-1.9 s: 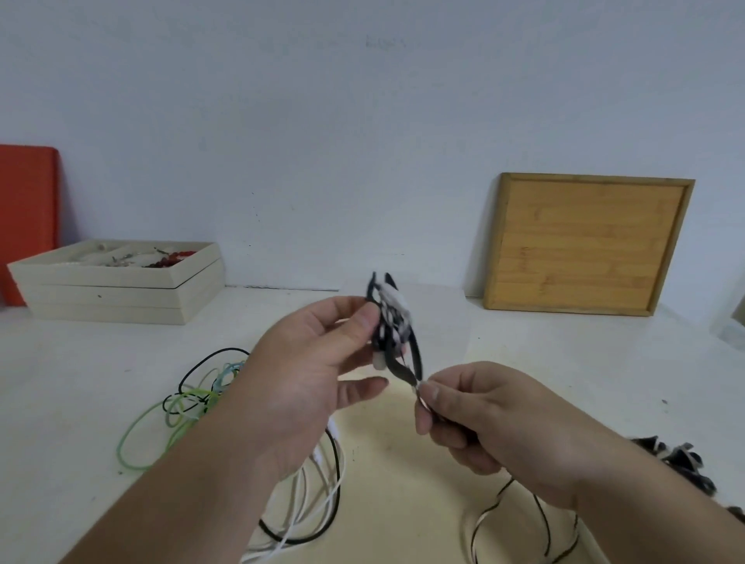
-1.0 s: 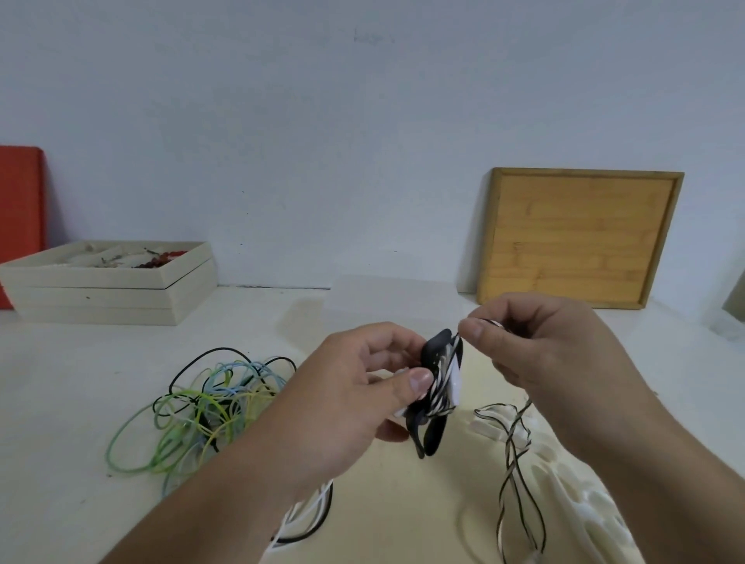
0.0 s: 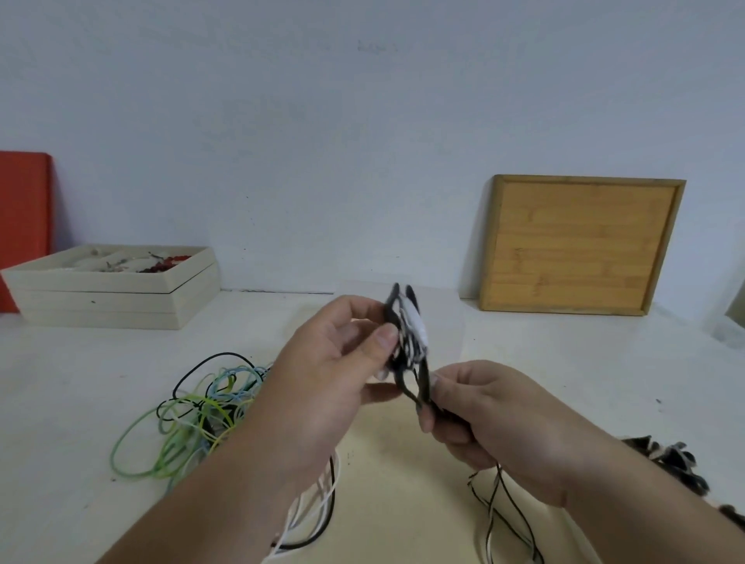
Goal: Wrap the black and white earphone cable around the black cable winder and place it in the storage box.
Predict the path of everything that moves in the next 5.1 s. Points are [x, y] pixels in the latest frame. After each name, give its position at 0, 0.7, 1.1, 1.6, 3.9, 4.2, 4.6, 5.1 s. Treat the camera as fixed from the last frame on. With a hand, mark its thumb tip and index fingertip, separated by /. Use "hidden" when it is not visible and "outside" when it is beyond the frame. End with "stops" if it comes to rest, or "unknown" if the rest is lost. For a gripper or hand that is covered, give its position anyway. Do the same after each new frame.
black cable winder: [406, 343] [420, 397] [455, 409] [455, 436] [194, 274] [253, 268] [319, 276] [396, 358]
black and white earphones: [410, 334] [432, 390] [463, 397] [462, 425] [195, 266] [251, 261] [318, 272] [409, 353]
left hand: [390, 332]/[401, 329] [413, 376]/[422, 373] [443, 388]/[453, 381] [451, 411]/[459, 406] [181, 261]/[197, 286] [216, 260]/[232, 258] [293, 272]/[303, 274] [387, 343]/[393, 340]
right hand: [418, 373]/[428, 431] [462, 354]/[469, 390] [474, 316]/[484, 362] [457, 328]/[503, 371] [599, 349]/[570, 333] [653, 345]/[611, 296] [424, 424]/[418, 412] [519, 330]/[496, 370]

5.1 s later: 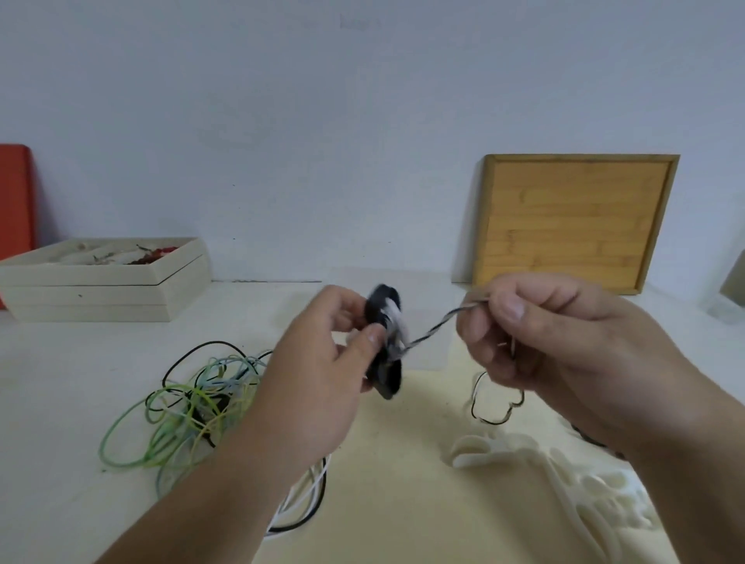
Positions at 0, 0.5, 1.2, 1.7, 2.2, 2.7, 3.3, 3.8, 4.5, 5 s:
black cable winder: [384, 341] [462, 391] [477, 396] [416, 341] [371, 317] [420, 362] [443, 396] [457, 392] [350, 301] [383, 332]
black and white earphones: [395, 334] [469, 383] [479, 387] [420, 333] [371, 310] [431, 364] [451, 384] [461, 384] [351, 295] [393, 328]
left hand: [375, 326]/[380, 322] [459, 370]/[466, 363] [462, 375]/[474, 362] [399, 324]/[410, 324] [352, 299]/[371, 302] [426, 351]/[429, 341] [444, 370]/[458, 367] [448, 369]/[461, 366] [334, 284]/[357, 279] [400, 316]/[387, 305]
right hand: [501, 303]/[479, 346] [479, 286]/[474, 329] [463, 338]/[485, 372] [414, 362]/[440, 417] [390, 398]/[386, 445] [457, 300]/[471, 338] [453, 318]/[470, 345] [436, 355]/[444, 358] [391, 376]/[392, 420] [419, 360]/[413, 392]

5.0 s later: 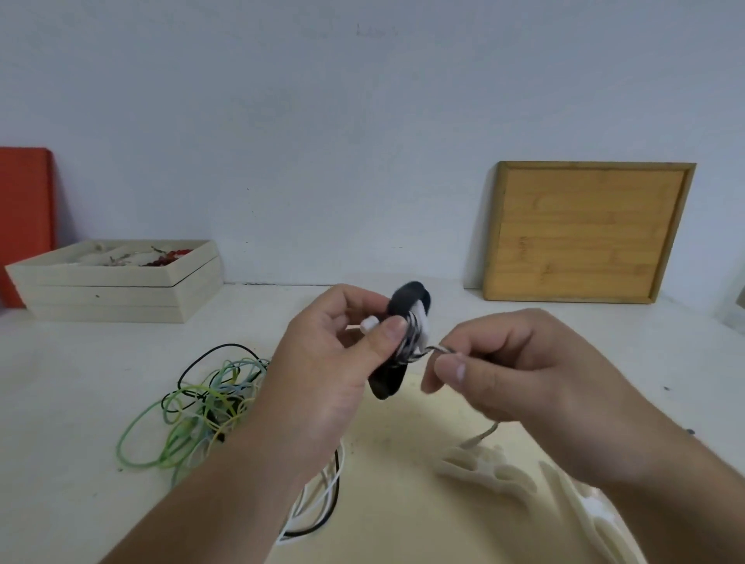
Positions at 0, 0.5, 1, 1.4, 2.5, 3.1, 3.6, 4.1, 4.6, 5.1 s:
black cable winder: [399, 338] [445, 377] [457, 382] [441, 377] [474, 380] [384, 308] [394, 331] [431, 355] [427, 352] [433, 376]
black and white earphones: [411, 335] [456, 372] [462, 372] [447, 374] [476, 359] [381, 297] [409, 326] [447, 355] [442, 364] [443, 391]
left hand: [417, 323]/[403, 312] [452, 370]/[454, 342] [448, 366]/[467, 350] [444, 349]/[438, 344] [478, 407]/[485, 346] [388, 316]/[400, 316] [414, 345]/[408, 295] [440, 381]/[449, 330] [430, 382]/[449, 335] [429, 409]/[461, 345]
right hand: [438, 369]/[432, 400] [487, 306]/[486, 338] [474, 315]/[504, 352] [450, 372]/[468, 401] [445, 377]/[429, 398] [418, 370]/[408, 409] [441, 352]/[443, 380] [470, 311]/[476, 348] [467, 316]/[483, 359] [470, 332]/[504, 374]

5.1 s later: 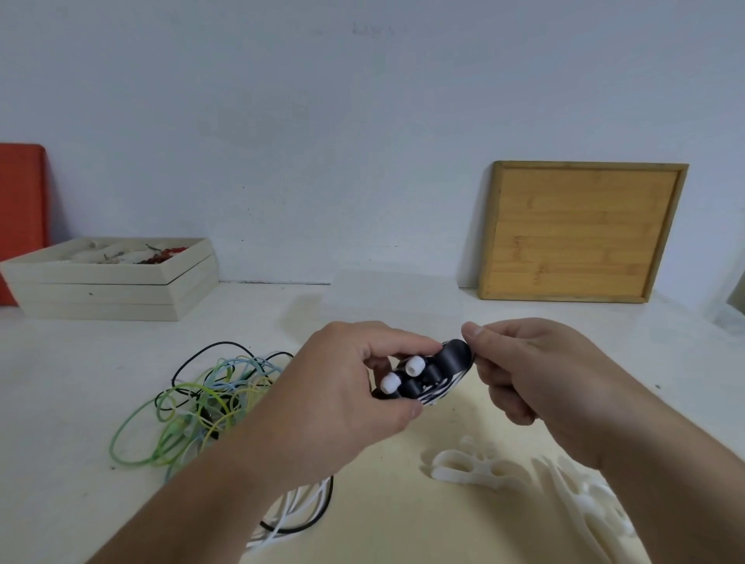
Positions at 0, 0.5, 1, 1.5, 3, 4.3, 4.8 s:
black cable winder: [427, 373] [433, 386] [437, 392] [429, 405] [410, 351] [418, 329] [410, 347]
black and white earphones: [436, 388] [442, 401] [449, 405] [430, 396] [417, 341] [416, 324] [418, 343]
left hand: [423, 406]/[454, 343] [420, 410]/[467, 354] [431, 414]/[467, 377] [427, 415]/[441, 356] [436, 353]/[447, 313] [423, 350]/[414, 332] [406, 337]/[403, 340]
right hand: [464, 330]/[498, 371] [468, 349]/[508, 382] [444, 332]/[477, 385] [429, 345]/[458, 400] [438, 318]/[429, 326] [429, 336]/[439, 360] [416, 348]/[437, 369]

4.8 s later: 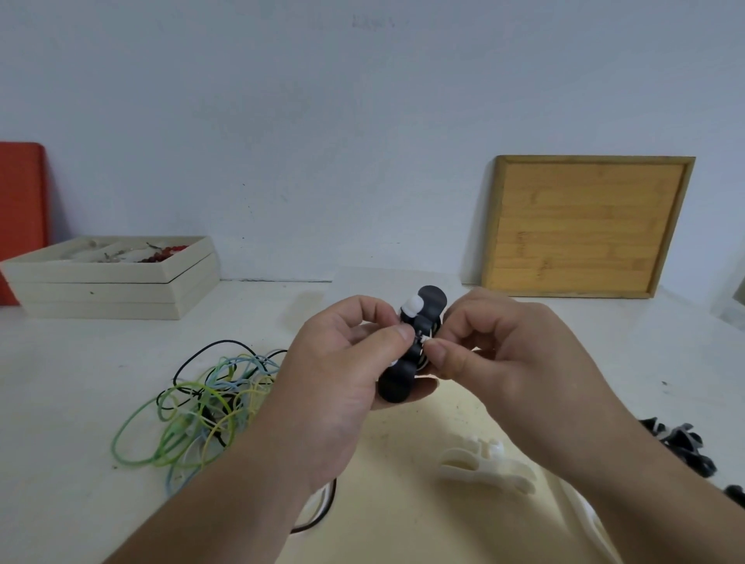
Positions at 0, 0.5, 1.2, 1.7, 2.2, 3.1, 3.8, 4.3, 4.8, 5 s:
black cable winder: [413, 344] [419, 345] [420, 346] [349, 304] [333, 277] [483, 350] [406, 202] [428, 281] [408, 364] [404, 369]
black and white earphones: [421, 341] [425, 342] [432, 332] [356, 303] [337, 274] [477, 343] [400, 203] [425, 289] [408, 356] [406, 363]
translucent lidded storage box: [395, 302] [395, 302] [395, 302] [395, 302] [395, 302] [422, 339] [430, 338] stops
left hand: [410, 334]/[406, 338] [408, 335]/[403, 302] [417, 338]/[442, 321] [319, 283]/[321, 281] [333, 245]/[329, 269] [438, 325]/[448, 312] [378, 214]/[367, 193] [407, 303]/[385, 297] [425, 334]/[386, 319] [427, 339]/[436, 347]
right hand: [419, 346]/[441, 366] [421, 351]/[441, 374] [429, 341]/[457, 374] [493, 325]/[487, 328] [471, 320]/[478, 283] [462, 353]/[488, 284] [481, 333]/[487, 336] stops

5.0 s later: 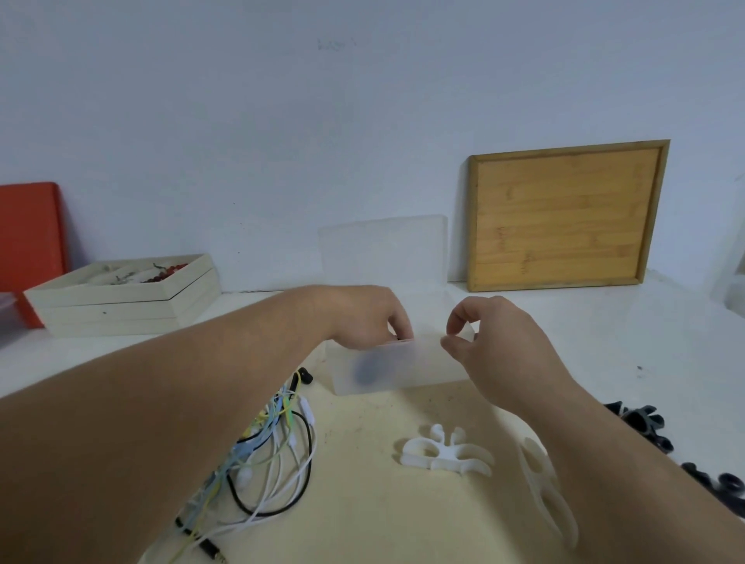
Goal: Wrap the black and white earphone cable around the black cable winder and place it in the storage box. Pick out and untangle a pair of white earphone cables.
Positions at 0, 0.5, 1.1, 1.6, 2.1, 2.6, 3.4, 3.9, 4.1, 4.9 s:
black cable winder: [371, 366] [334, 362] stops
black and white earphones: [374, 361] [335, 353] stops
white earphones: [275, 463] [275, 463] [275, 463] [271, 462] [307, 411] [337, 379] [309, 401] [324, 386] [326, 370] [324, 384]
tangled bunch of colored earphones: [256, 435] [256, 435] [256, 435] [240, 453] [231, 427] [225, 411] [238, 416] [226, 413] [215, 407] [217, 414]
left hand: [400, 337]/[412, 345] [371, 322]/[381, 320] [319, 342]/[324, 347] [264, 403]/[314, 389] [217, 376]/[255, 358] [312, 415]/[308, 415] [337, 382]/[305, 405] [306, 419]/[312, 385] [292, 357]/[276, 376] [281, 361]/[302, 335]
right hand: [443, 328]/[450, 333] [435, 328]/[445, 331] [327, 448]/[307, 450] [321, 401]/[329, 414] [447, 276]/[454, 292] [537, 228]/[545, 256] [344, 395]/[332, 372] [399, 348]/[402, 363] [420, 352]/[420, 366] [410, 307]/[408, 328]

